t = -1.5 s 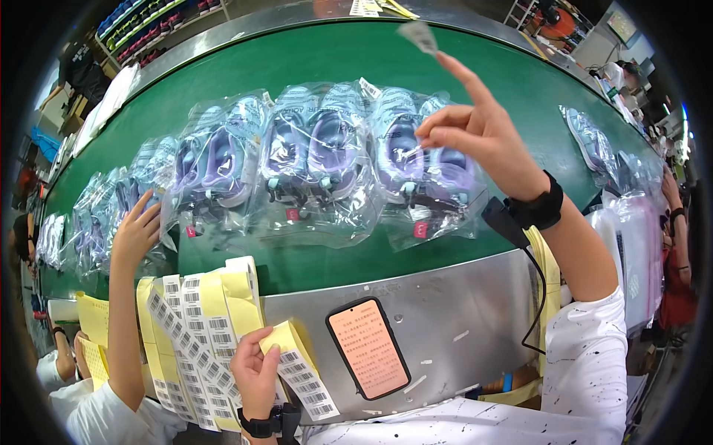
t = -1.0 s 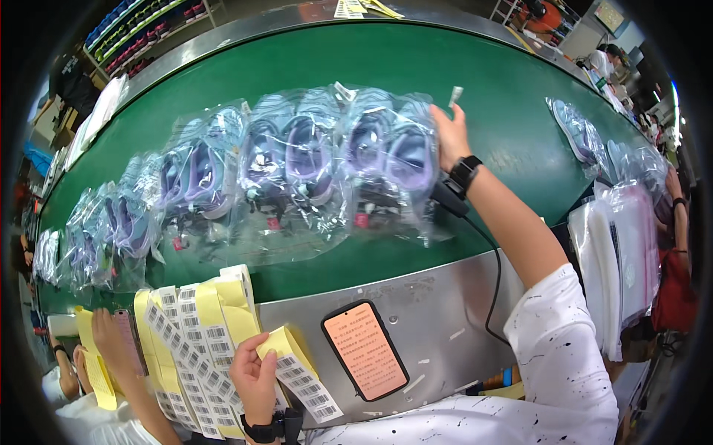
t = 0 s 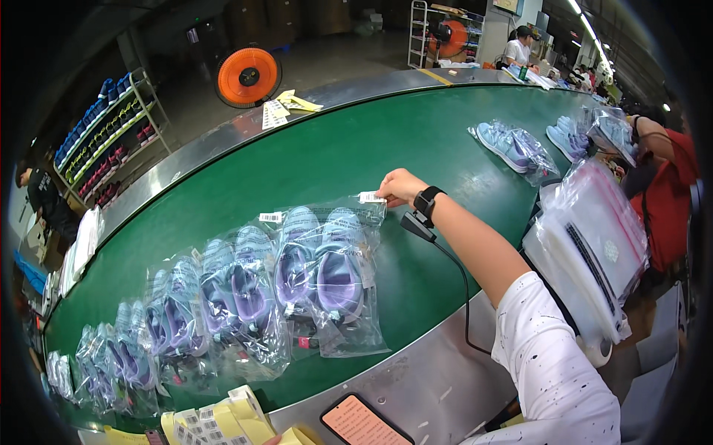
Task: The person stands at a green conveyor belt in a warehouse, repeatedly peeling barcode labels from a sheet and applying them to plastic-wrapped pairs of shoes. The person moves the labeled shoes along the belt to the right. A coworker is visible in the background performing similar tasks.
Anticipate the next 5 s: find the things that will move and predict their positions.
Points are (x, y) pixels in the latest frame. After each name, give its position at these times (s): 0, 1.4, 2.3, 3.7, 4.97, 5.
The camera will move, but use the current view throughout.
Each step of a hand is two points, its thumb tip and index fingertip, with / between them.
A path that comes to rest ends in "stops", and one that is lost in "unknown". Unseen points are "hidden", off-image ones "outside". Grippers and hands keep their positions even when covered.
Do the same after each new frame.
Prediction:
yellow barcode label strip: (295, 437) outside (339, 442) (324, 428) (324, 442) (326, 440)
bagged pair of blue shoes: (325, 273) (252, 290) stops
bagged pair of blue shoes: (513, 150) (513, 150) (513, 150) (513, 150) (449, 199) (449, 205)
white barcode sticker: (371, 197) (292, 221) stops
white barcode sticker: hidden outside (332, 437) (340, 368) (419, 160) (417, 162)
left hand: outside/(279, 437) outside/(316, 444) (335, 444)/(321, 434) (315, 436)/(288, 415) (309, 437)/(294, 424) (308, 437)/(294, 424)
right hand: (375, 193)/(380, 191) (350, 440)/(345, 435) (358, 426)/(349, 421) (375, 347)/(377, 341) (455, 185)/(441, 157) (441, 195)/(429, 163)

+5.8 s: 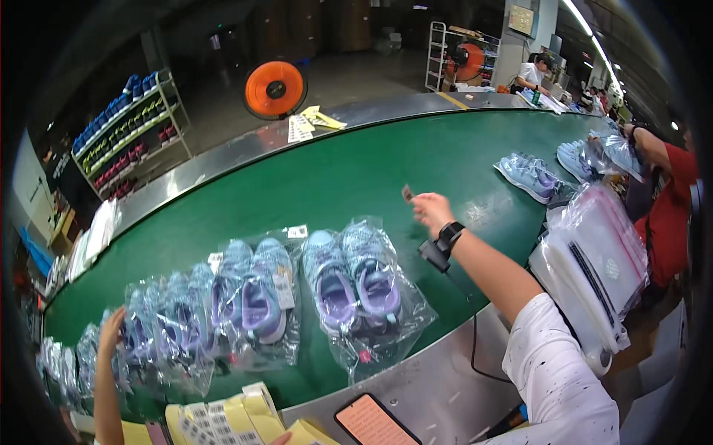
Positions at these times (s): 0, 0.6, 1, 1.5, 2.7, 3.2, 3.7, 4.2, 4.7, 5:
yellow barcode label strip: (309, 434) (318, 436) (327, 444) (327, 441) (342, 430) (349, 431) (349, 438) outside outside (339, 410)
bagged pair of blue shoes: (356, 289) (354, 288) (354, 288) (349, 291) (345, 291) (320, 280) (305, 285) stops
white barcode sticker: (408, 194) (381, 190) (395, 202) (398, 203) (384, 217) (326, 210) stops
white barcode sticker: hidden hidden hidden hidden hidden hidden hidden outside outside (454, 238)
left hand: outside/(289, 432) outside/(294, 435) (300, 444)/(291, 430) (302, 440)/(293, 428) (323, 432)/(312, 419) (331, 426)/(314, 413) (329, 440)/(306, 423) outside outside/(365, 430) (329, 436)/(317, 420)
right hand: (412, 199)/(415, 197) (383, 219)/(389, 196) (397, 227)/(407, 202) (401, 226)/(411, 203) (394, 212)/(392, 204) (351, 310)/(342, 285) (416, 429)/(400, 413) outside/(404, 442) (413, 437)/(417, 436) (452, 254)/(447, 237)

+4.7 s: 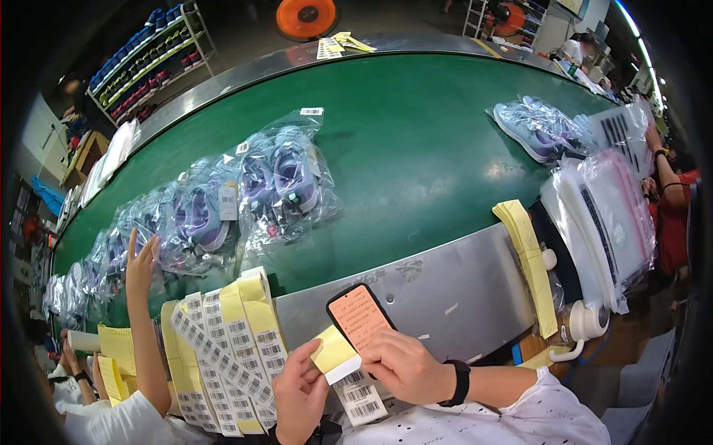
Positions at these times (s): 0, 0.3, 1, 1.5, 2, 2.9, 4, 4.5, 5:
yellow barcode label strip: (348, 375) (299, 320) (305, 320) (310, 319) (310, 334) (320, 316) (331, 324) (375, 314) (382, 271)
bagged pair of blue shoes: (537, 129) (537, 129) (492, 137) (350, 183) (350, 184) (338, 183) (333, 174) stops
bagged pair of blue shoes: hidden hidden (544, 122) (544, 122) (544, 122) (544, 122) (518, 123) (404, 148) (404, 148)
white barcode sticker: (343, 369) (434, 128) (468, 91) (410, 92) (403, 110) (377, 128) (375, 128) hidden hidden
left hand: (333, 373)/(319, 345) (282, 349)/(273, 328) (288, 338)/(282, 323) (300, 335)/(297, 320) (300, 336)/(296, 322) (303, 334)/(298, 320) (312, 325)/(305, 313) (359, 313)/(349, 301) (379, 301)/(358, 275)
right hand: (368, 363)/(371, 361) (438, 163)/(435, 147) (474, 137)/(472, 104) (408, 123)/(415, 103) (397, 140)/(410, 122) (378, 131)/(382, 131) (510, 126)/(509, 126) (395, 285)/(388, 275) (418, 290)/(418, 282)

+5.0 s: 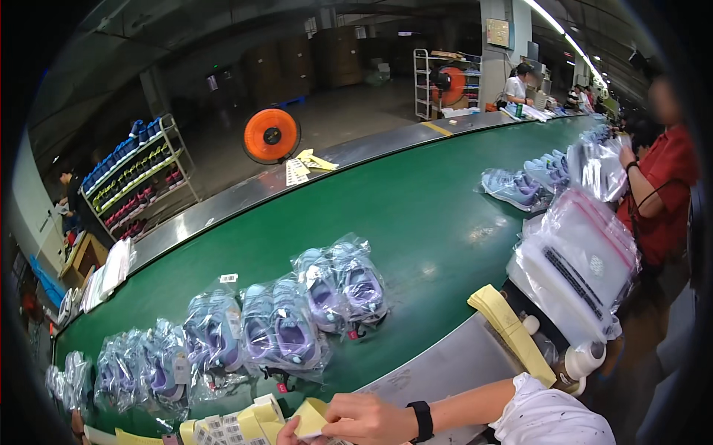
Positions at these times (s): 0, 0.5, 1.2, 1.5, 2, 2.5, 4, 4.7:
yellow barcode label strip: (311, 417) (298, 415) hidden hidden hidden hidden (342, 392) (355, 406)
bagged pair of blue shoes: (342, 287) (342, 287) (339, 288) (334, 296) (315, 305) stops
bagged pair of blue shoes: (515, 188) (515, 188) (515, 188) (515, 188) (515, 188) (497, 195) (378, 277) (378, 277)
white barcode sticker: hidden (373, 226) (367, 233) (362, 245) (342, 256) stops
left hand: (316, 438)/(297, 418) (292, 433)/(277, 417) (304, 429)/(292, 417) (302, 428)/(292, 416) (300, 425)/(277, 415) (292, 429)/(273, 417) (351, 420)/(333, 404) (369, 417)/(357, 403)
right hand: (339, 434)/(337, 429) (367, 239)/(374, 231) (374, 227)/(376, 226) (367, 239)/(368, 239) (449, 215)/(451, 212) (505, 214)/(506, 212) (373, 406)/(377, 402) (379, 391)/(374, 387)

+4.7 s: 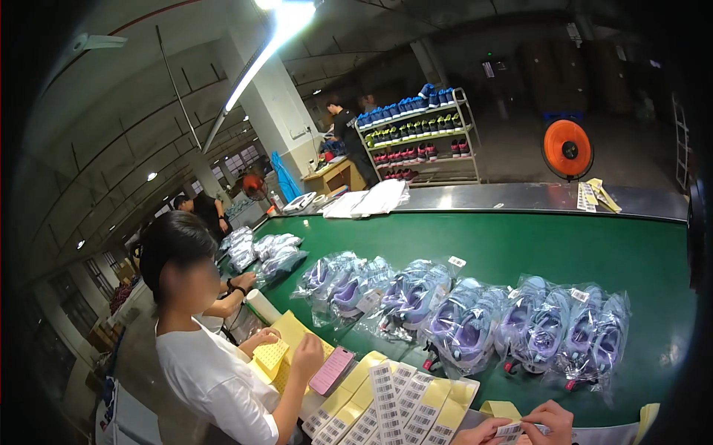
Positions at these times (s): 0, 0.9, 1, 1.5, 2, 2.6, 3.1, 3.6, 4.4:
yellow barcode label strip: (504, 423) (528, 420) (530, 420) (508, 413) (513, 400) (522, 394) (503, 405) (523, 410) (567, 416)
white barcode sticker: (509, 429) (540, 426) (542, 425) (654, 333) (639, 298) (629, 290) (624, 292) (624, 292) hidden
left hand: (501, 439)/(508, 421) (518, 442)/(528, 418) (520, 442)/(530, 418) (501, 427)/(501, 410) (495, 423)/(495, 412) (501, 423)/(499, 414) (497, 433)/(496, 422) (513, 425)/(511, 409) (559, 429)/(560, 423)
right hand: (530, 425)/(531, 419) (549, 423)/(551, 420) (551, 424)/(552, 421) (649, 342)/(648, 345) (633, 305)/(630, 307) (619, 295)/(621, 294) unknown

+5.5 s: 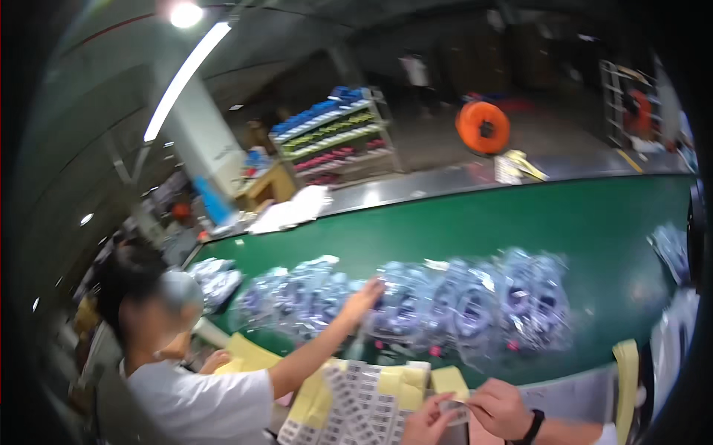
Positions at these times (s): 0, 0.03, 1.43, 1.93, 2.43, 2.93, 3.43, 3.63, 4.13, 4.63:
yellow barcode label strip: (451, 392) (446, 394) (441, 375) (441, 374) (442, 373) (467, 386) (484, 394) (485, 392) (496, 390) (507, 383)
bagged pair of blue shoes: (533, 298) (533, 298) (512, 305) (501, 305) stops
bagged pair of blue shoes: (672, 250) (672, 250) (672, 250) (672, 250) (665, 248) (562, 288) stops
white barcode sticker: (455, 405) (450, 408) (552, 259) (545, 264) (545, 264) hidden hidden hidden hidden hidden
left hand: (442, 415)/(444, 399) (441, 418)/(442, 398) (424, 406)/(424, 399) (422, 408)/(420, 400) (436, 405)/(426, 387) (465, 411)/(462, 402) (488, 416)/(487, 408) (486, 416)/(485, 409) (498, 414)/(497, 408) (509, 407)/(507, 400)
right hand: (468, 408)/(469, 404) (466, 408)/(468, 404) (554, 260)/(555, 260) (607, 248)/(606, 244) (664, 257)/(665, 256) (535, 361)/(531, 353) (510, 412)/(511, 403) (513, 417)/(513, 408) (520, 409)/(522, 402) (532, 403)/(535, 394)

